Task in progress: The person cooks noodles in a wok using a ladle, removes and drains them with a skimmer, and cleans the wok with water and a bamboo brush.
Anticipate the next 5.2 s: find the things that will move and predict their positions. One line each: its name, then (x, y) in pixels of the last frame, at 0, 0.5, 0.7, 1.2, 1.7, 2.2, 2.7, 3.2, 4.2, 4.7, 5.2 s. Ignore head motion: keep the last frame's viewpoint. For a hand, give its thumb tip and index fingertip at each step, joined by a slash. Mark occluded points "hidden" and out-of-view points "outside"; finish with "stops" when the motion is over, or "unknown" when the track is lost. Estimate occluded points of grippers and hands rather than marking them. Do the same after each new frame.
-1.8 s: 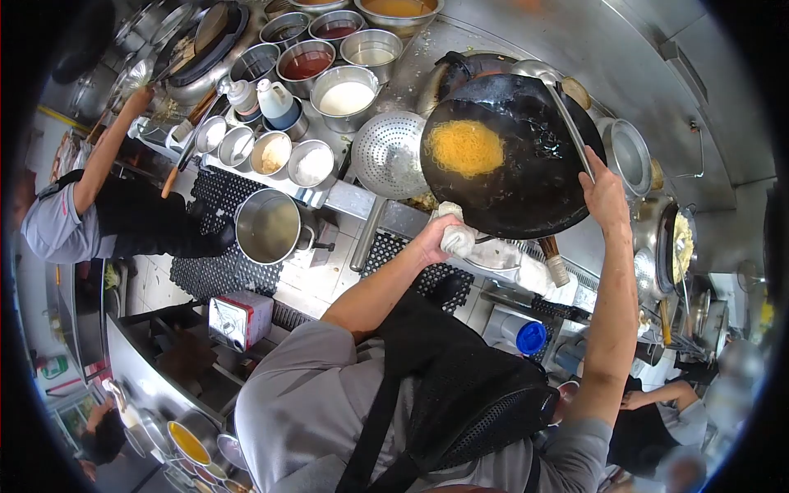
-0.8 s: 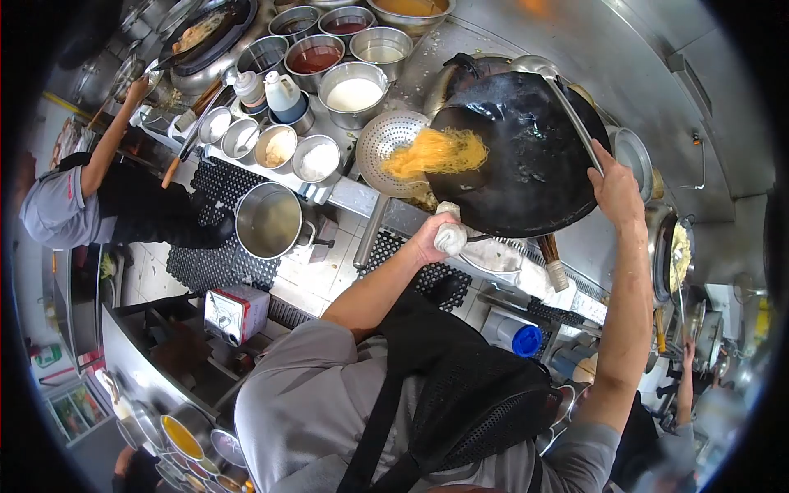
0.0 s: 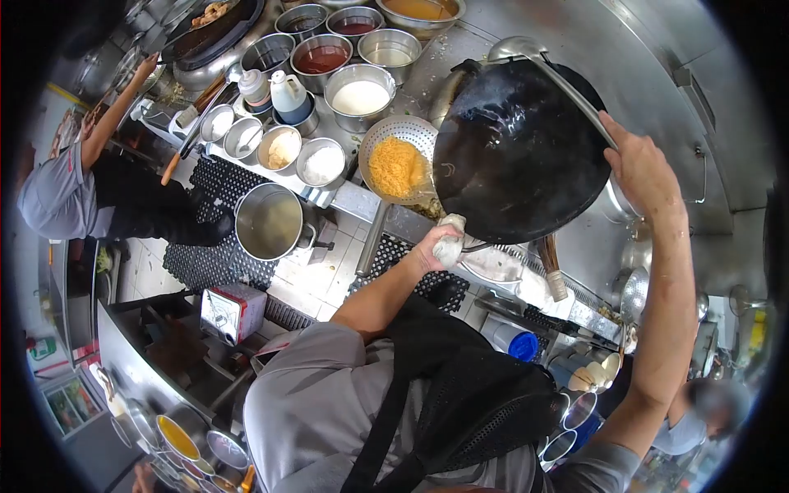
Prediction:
large black wok: (523, 152) (538, 141) (521, 147) (521, 135) (521, 136) (515, 134) stops
long steel ladle with wooden grip: (567, 89) (599, 84) (635, 129) (639, 210) (643, 233) (612, 231) (589, 250) (586, 232) stops
small folded white cloth: (449, 243) (459, 230) (469, 223) (483, 201) (494, 201) (486, 194) (488, 195) (486, 196) (489, 195) (445, 199) (431, 227)
bamboo wok brush: (551, 267) (551, 267) (551, 267) (551, 267) (551, 267) (551, 267) (551, 267) (580, 248) (512, 107) (527, 127) (514, 134)
left hand: (454, 231)/(461, 233) (467, 221)/(468, 224) (474, 212)/(477, 216) (496, 190)/(491, 189) (502, 191)/(499, 187) (493, 185)/(487, 176) (496, 184)/(489, 177) (496, 183)/(484, 176) (491, 175)/(484, 176) (456, 195)/(445, 182) (428, 233)/(420, 207)
right hand: (614, 152)/(606, 114) (646, 154)/(642, 116) (642, 195)/(654, 172) (637, 224)/(635, 224) (654, 266)/(649, 256) (620, 278)/(617, 265) (576, 286)/(586, 273) (576, 252)/(572, 260) (512, 124)/(514, 129) (532, 146)/(535, 149) (515, 151)/(523, 154)

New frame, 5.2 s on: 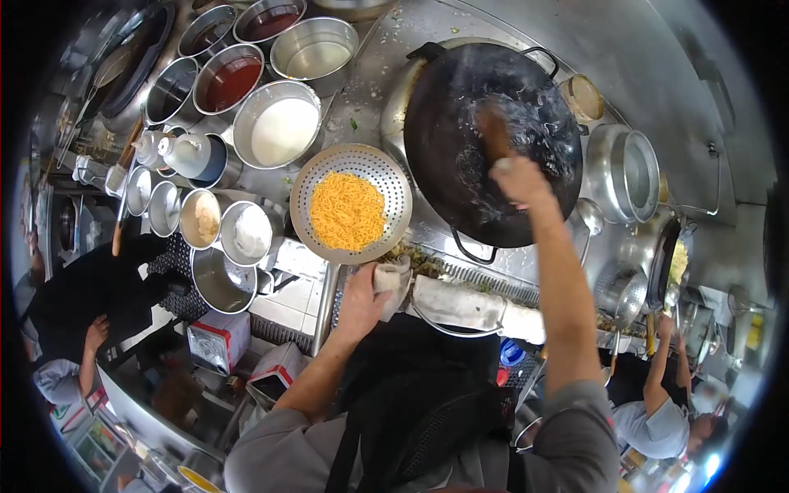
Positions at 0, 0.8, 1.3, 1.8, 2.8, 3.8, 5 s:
long steel ladle with wooden grip: (583, 253) (580, 266) (587, 259) (587, 260) (600, 275) (640, 266) (641, 234)
perforated steel skimmer: (351, 203) (348, 207) (282, 353) (205, 429) (178, 424) (356, 193) (358, 193)
bamboo wok brush: (497, 142) (545, 275) stops
clump of yellow noodles: (346, 211) (347, 222) (299, 385) (216, 447) (249, 471) hidden hidden
left hand: (389, 296)/(376, 265) (356, 324)/(350, 323) (369, 443)/(364, 440) (293, 461)/(282, 458) (292, 462)/(275, 461) (345, 275)/(325, 253) (597, 178)/(595, 182)
right hand: (498, 172)/(509, 171) (572, 292)/(590, 285) (573, 283)/(584, 274) (577, 289)/(581, 278) (584, 326)/(593, 304) (627, 278)/(630, 271) (641, 271)/(637, 252)

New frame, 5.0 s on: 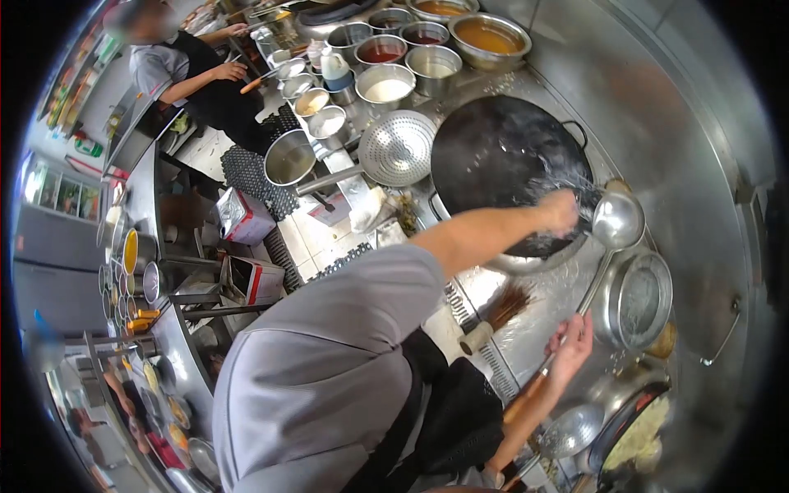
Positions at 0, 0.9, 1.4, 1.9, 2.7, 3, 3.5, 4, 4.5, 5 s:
long steel ladle with wooden grip: (594, 283) (543, 353) stops
small folded white cloth: (369, 211) (379, 203) (435, 208) (437, 210) (437, 211) (440, 215) (440, 214) (439, 214) (442, 222) (427, 244)
bamboo wok brush: (496, 318) (531, 314) (517, 166) (503, 145) (478, 219) (516, 155) (511, 181) (500, 142) (574, 253) (514, 325)
left hand: (571, 220)/(569, 225) (379, 204)/(384, 188) (439, 191)/(443, 201) (444, 204)/(446, 201) (439, 206)/(443, 202) (442, 207)/(443, 206) (443, 208)/(443, 207) (443, 211)/(446, 206) (451, 216)/(450, 218) (433, 237)/(430, 225)
right hand: (579, 318)/(586, 308) (510, 323)/(518, 325) (506, 182)/(525, 184) (486, 148)/(500, 155) (474, 244)/(482, 247) (497, 166)/(514, 172) (501, 196)/(519, 196) (483, 148)/(488, 158) (551, 279)/(568, 277) (480, 356)/(512, 352)

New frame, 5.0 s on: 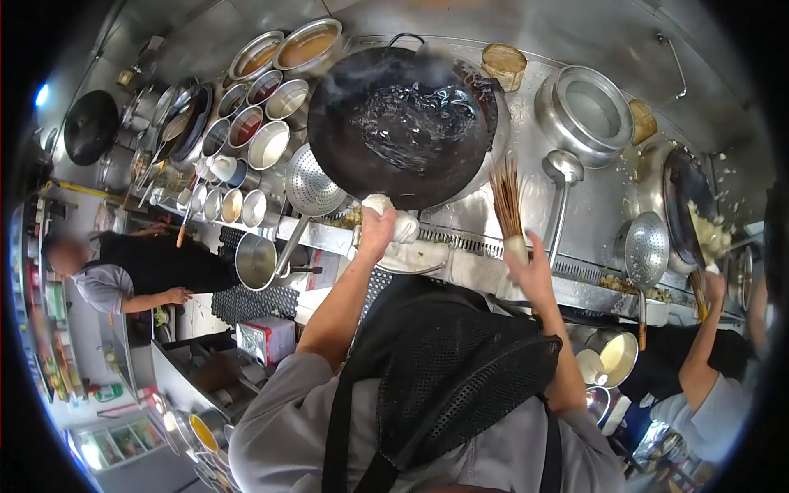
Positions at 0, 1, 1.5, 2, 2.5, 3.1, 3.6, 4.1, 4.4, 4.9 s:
large black wok: (398, 128) (425, 104) (407, 121) (401, 117) (412, 119) stops
small folded white cloth: (393, 219) (367, 185) (380, 193) (378, 212) (373, 206) (393, 195) (383, 195) (347, 203) (322, 234) (326, 238)
bamboo wok brush: (509, 212) (452, 171) (503, 252) (514, 215) (480, 142) (363, 133) (465, 70) (454, 132) (434, 84) (552, 70)
left hand: (392, 210)/(383, 205) (369, 186)/(359, 167) (378, 179)/(375, 176) (377, 206)/(371, 193) (375, 203)/(361, 187) (388, 188)/(384, 189) (379, 175)/(380, 184) (346, 187)/(356, 191) (325, 239)/(329, 222) (328, 241)/(318, 223)
right hand: (508, 257)/(529, 233) (468, 206)/(471, 187) (493, 282)/(520, 267) (501, 253)/(524, 240) (497, 173)/(499, 146) (365, 149)/(375, 135) (468, 91)/(478, 72) (446, 138)/(458, 127) (423, 103)/(449, 92) (528, 93)/(556, 95)

